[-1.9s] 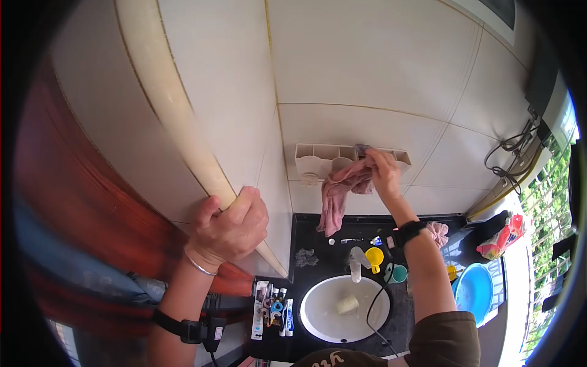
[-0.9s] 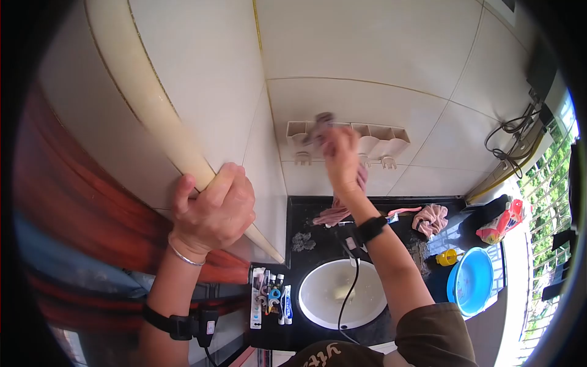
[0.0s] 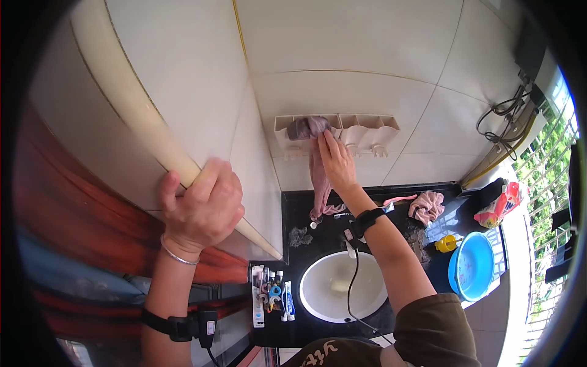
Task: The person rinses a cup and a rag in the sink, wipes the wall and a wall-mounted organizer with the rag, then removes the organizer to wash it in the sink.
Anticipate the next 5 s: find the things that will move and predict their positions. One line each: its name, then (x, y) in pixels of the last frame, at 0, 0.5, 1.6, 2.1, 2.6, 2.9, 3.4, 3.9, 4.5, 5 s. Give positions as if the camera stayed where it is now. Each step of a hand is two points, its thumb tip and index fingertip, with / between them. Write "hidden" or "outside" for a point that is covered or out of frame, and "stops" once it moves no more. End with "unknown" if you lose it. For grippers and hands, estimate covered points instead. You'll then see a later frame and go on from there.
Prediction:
pink and gray rag: (316, 161) (355, 182) (385, 154) (386, 163) (384, 164) (392, 166) (382, 177) (404, 140) (390, 148) (310, 185)
left hand: (230, 192)/(225, 183) (235, 194)/(227, 182) (230, 195)/(232, 175) (232, 193)/(232, 173) (233, 195)/(234, 172) (228, 193)/(236, 171) unknown
right hand: (326, 156)/(322, 138) (389, 150)/(390, 146) (381, 141)/(383, 124) (409, 135)/(409, 134) (399, 142)/(401, 140) (402, 123)/(396, 115) (389, 145)/(388, 142) (422, 106)/(418, 98) (405, 107)/(402, 106) (291, 162)/(280, 148)

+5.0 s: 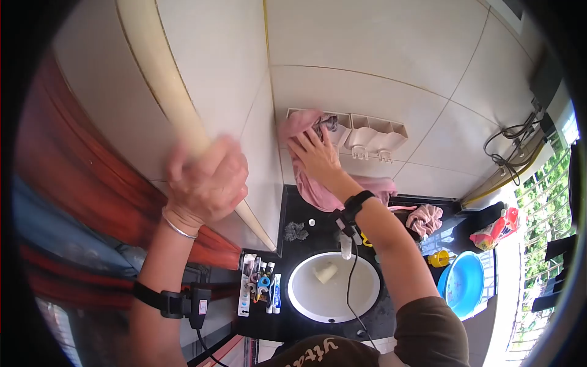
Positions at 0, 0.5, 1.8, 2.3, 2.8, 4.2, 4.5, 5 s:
pink and gray rag: (314, 179) (302, 162) (311, 176) (315, 177) (327, 176) (355, 189) (345, 192) (365, 205)
right hand: (298, 154)/(289, 139) (309, 158)/(307, 152) (322, 159)/(317, 148) (326, 159)/(325, 153) (355, 174)/(357, 172) (377, 180)/(376, 170) (351, 189)/(371, 176) (385, 183)/(402, 166)

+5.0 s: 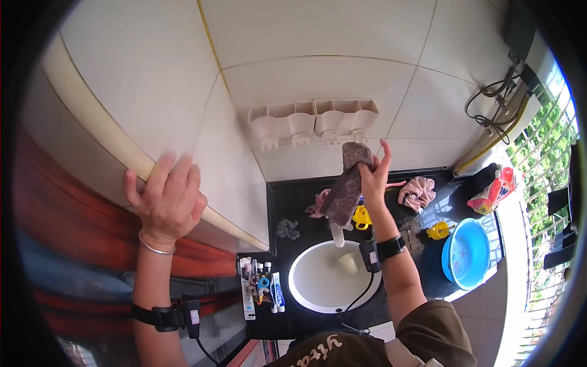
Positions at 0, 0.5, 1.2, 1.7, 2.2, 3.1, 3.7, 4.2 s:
pink and gray rag: (344, 191) (344, 186) (340, 187) (359, 181) (318, 167) (326, 189) (324, 186) (322, 185)
right hand: (361, 164)/(377, 143) (363, 146)/(364, 139) (356, 140)/(358, 137) (389, 147)/(387, 142) (334, 138)/(333, 142) (344, 147)/(343, 153) (351, 106)/(368, 147) (348, 109)/(361, 138)

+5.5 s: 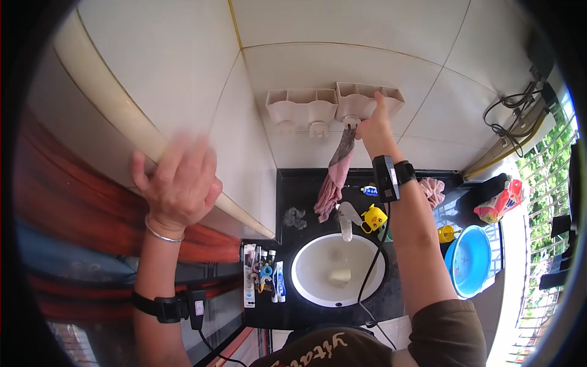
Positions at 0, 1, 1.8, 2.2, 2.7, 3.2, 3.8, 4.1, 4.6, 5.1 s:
pink and gray rag: (337, 174) (359, 166) (452, 224) (506, 194) (397, 318) (358, 309) (389, 277) (364, 287) (349, 283) (349, 283)
beige plastic organizer: (367, 103) (356, 102) (502, 112) hidden (458, 300) (382, 310) (368, 323) (343, 290) (336, 258) (352, 250)
yellow plastic cup: (373, 217) (373, 217) (377, 230) (369, 265) stops
left hand: (205, 170)/(207, 153) (204, 175)/(203, 162) (189, 159)/(191, 153) (230, 160)/(233, 146) (391, 269)/(415, 234) (360, 307)/(345, 283) (328, 321)/(323, 303) (320, 298)/(314, 284) (325, 271)/(317, 258) (343, 262)/(335, 248)
right hand: (373, 95)/(374, 123) (370, 110)/(373, 98) (514, 126)/(510, 108) unknown

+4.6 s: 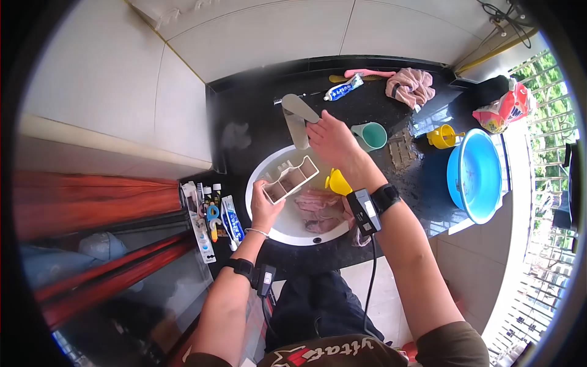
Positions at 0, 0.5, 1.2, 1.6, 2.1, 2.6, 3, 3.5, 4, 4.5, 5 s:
beige plastic organizer: (290, 179) (313, 164) (311, 163) (304, 173) (289, 181) (296, 177) (299, 195) stops
beige plastic organizer: (170, 9) (170, 9) (170, 9) (170, 9) (170, 9) (170, 9) (170, 9) outside hidden (275, 161) (305, 187)
left hand: (283, 199)/(266, 183) (308, 183)/(292, 165) (297, 173)/(288, 145) (271, 169)/(268, 167) (257, 171)/(282, 165) (270, 182)/(281, 180) (210, 108)/(216, 122) outside unknown
right hand: (323, 112)/(313, 124) (331, 156)/(333, 146) (336, 166)/(335, 163) (330, 180)/(326, 177) (314, 191)/(307, 186) (310, 172)/(308, 157) (327, 143)/(330, 141) (425, 306)/(432, 299) (389, 340)/(389, 338) (391, 246)/(390, 241) (323, 124)/(317, 122)

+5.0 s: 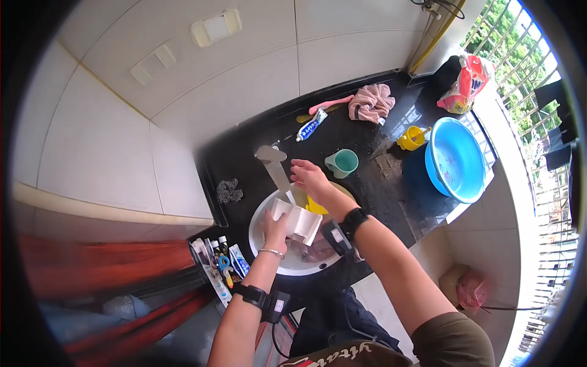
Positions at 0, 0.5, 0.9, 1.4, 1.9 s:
beige plastic organizer: (296, 222) (305, 213) (308, 209) stops
left hand: (285, 214)/(270, 211) (285, 185)/(287, 183) (274, 185)/(273, 181) (289, 191)/(286, 181) (271, 234)/(271, 223)
right hand: (296, 164)/(291, 164) (286, 144)/(275, 151) (275, 186)/(273, 184) (286, 166)/(279, 153) (375, 228)/(373, 218)

